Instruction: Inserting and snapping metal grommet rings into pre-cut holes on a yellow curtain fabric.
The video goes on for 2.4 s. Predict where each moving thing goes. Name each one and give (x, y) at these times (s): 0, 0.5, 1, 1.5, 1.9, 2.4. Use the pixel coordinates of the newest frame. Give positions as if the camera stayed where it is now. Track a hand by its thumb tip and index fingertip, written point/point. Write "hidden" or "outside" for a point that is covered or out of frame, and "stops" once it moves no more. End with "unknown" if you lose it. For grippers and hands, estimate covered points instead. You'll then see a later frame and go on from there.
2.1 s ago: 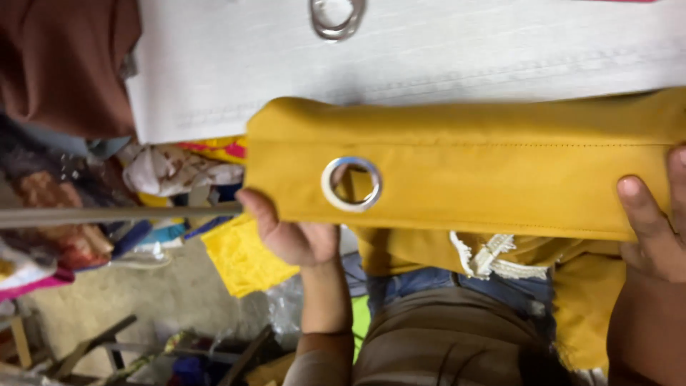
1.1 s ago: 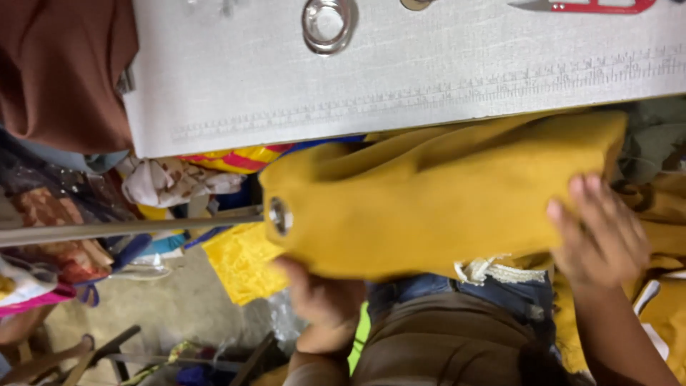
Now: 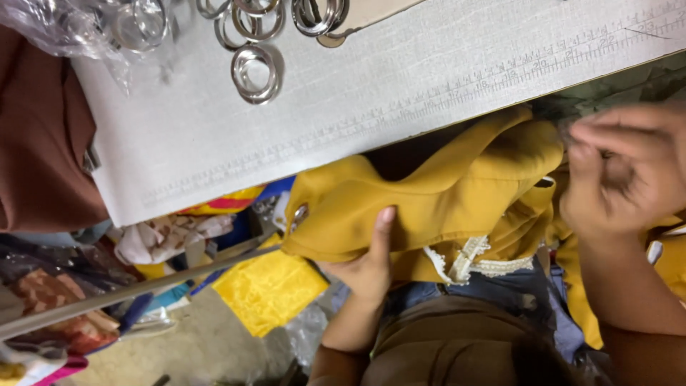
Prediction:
red thread snips: (570, 133) (463, 212) (450, 213) (453, 205) (479, 214) (481, 219)
left hand: (384, 211)/(325, 201) (361, 218)/(440, 219) (360, 229)/(442, 218) (438, 208)/(431, 204) (442, 224)/(440, 213) (444, 222)/(439, 213)
right hand: (579, 136)/(583, 126) (470, 218)/(467, 209) (454, 215)/(453, 205) (453, 209)/(460, 200) (456, 216)/(466, 233) (455, 221)/(458, 228)

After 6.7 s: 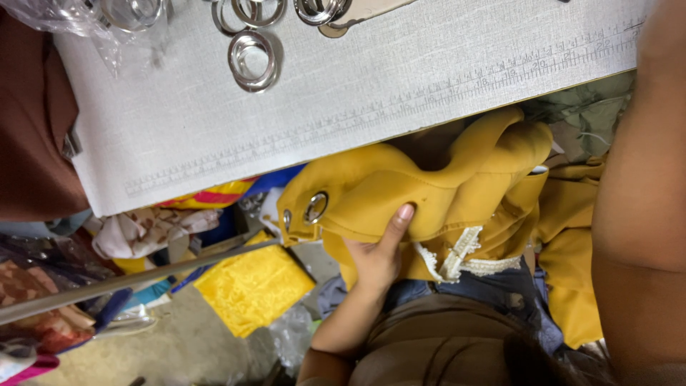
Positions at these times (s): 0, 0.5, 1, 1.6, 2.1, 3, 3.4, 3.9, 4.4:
yellow curtain fabric: (418, 198) (416, 199) (400, 218) (426, 210) (449, 206) (441, 203) (431, 201) (424, 199) (423, 195)
red thread snips: hidden hidden (646, 136) (522, 221) (543, 224) (517, 208) (508, 207) (513, 196) (544, 193)
left hand: (404, 206)/(378, 184) (399, 212)/(367, 190) (366, 266)/(339, 226) (473, 240)/(464, 225) (508, 246)/(506, 225) (489, 232)/(483, 223) (483, 227)/(472, 225) (464, 224)/(468, 217) (460, 223)/(464, 211)

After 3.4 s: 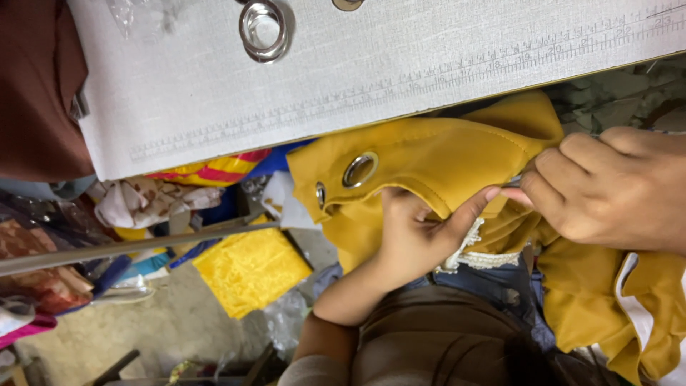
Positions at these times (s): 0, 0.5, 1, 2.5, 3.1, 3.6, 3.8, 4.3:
yellow curtain fabric: (439, 166) (433, 163) (431, 159) (456, 167) (460, 176) (461, 177) (460, 183) (447, 173)
red thread snips: (517, 182) (522, 172) (553, 170) (557, 216) (559, 225) (560, 231) (561, 241) (550, 204)
left hand: (490, 193)/(479, 193) (471, 189)/(475, 184) (467, 187)/(472, 177) (505, 205)/(511, 189) (508, 209)/(511, 192) (508, 216)/(513, 201) (513, 227)/(517, 211) (495, 206)/(492, 197)
right hand: (496, 198)/(573, 182) (492, 184)/(553, 172) (516, 200)/(557, 147) (519, 220)/(541, 208) (525, 218)/(532, 232) (528, 219)/(532, 238) (529, 223)/(528, 240) (556, 187)/(533, 215)

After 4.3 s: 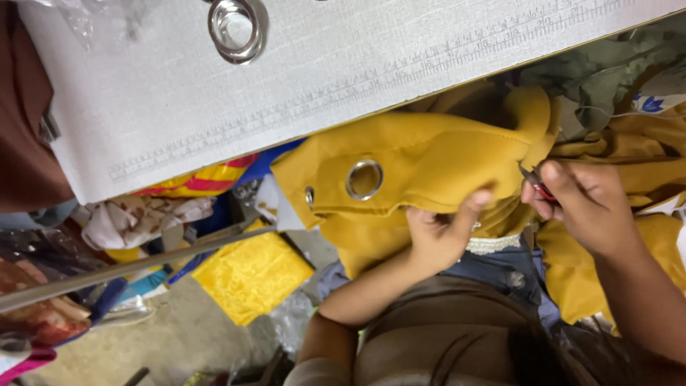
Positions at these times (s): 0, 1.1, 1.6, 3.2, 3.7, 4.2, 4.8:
yellow curtain fabric: (434, 166) (416, 162) (412, 160) (408, 164) (394, 177) (396, 175) (388, 166)
red thread snips: (541, 187) (545, 167) (544, 167) (530, 13) outside stops
metal grommet ring: hidden hidden hidden hidden outside outside (436, 167)
left hand: (486, 196)/(482, 187) (485, 190)/(473, 173) (490, 197)/(480, 172) (383, 159)/(405, 149) (345, 204)/(337, 170) (388, 204)/(406, 199) (400, 171)/(399, 149)
right hand: (546, 169)/(524, 199) (502, 184)/(506, 191) (498, 195)/(522, 191) (497, 45)/outside unknown

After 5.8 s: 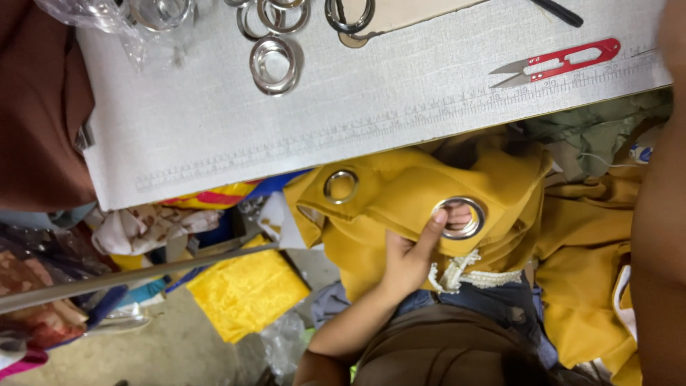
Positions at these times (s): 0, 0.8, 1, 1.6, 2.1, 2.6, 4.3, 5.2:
yellow curtain fabric: (418, 198) (422, 206) (420, 197) (419, 196) (410, 196) (406, 198) (361, 242) (383, 240)
metal grommet ring: (459, 218) (465, 228) (469, 211) (467, 206) (457, 202) (453, 220) (184, 279) (241, 231)
left hand: (444, 212)/(453, 201) (457, 217)/(460, 225) (456, 223)/(454, 213) (449, 196)/(450, 195) (444, 195)/(443, 192) (448, 212)/(450, 205) (163, 326)/(168, 229) (256, 340)/(291, 260)

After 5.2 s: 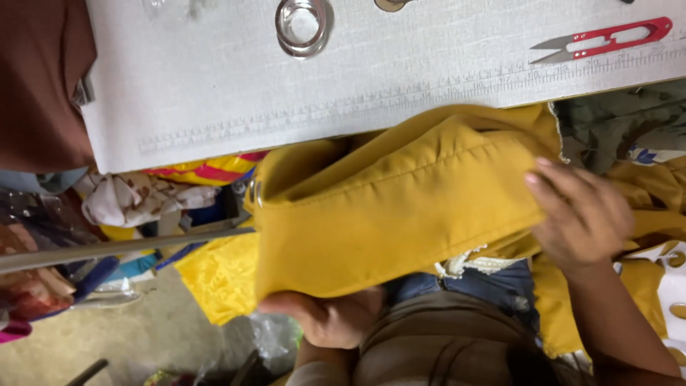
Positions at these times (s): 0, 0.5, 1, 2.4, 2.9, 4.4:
yellow curtain fabric: (407, 209) (428, 202) (432, 196) (426, 183) (424, 184) (430, 186)
red thread snips: (602, 41) (602, 41) hidden (475, 199) (486, 203) (518, 209)
metal grommet ring: (257, 193) (304, 169) (299, 172) (344, 181) (350, 181) (358, 184)
left hand: (271, 306)/(309, 226) (298, 235)/(343, 175) (376, 224)/(348, 192) (461, 222)/(453, 193) (469, 216)/(461, 202) (471, 216)/(465, 201)
right hand: (551, 210)/(529, 179) (599, 81)/(615, 65) (638, 158)/(605, 153) (481, 209)/(484, 197) (490, 212)/(484, 230) (486, 217)/(482, 223)

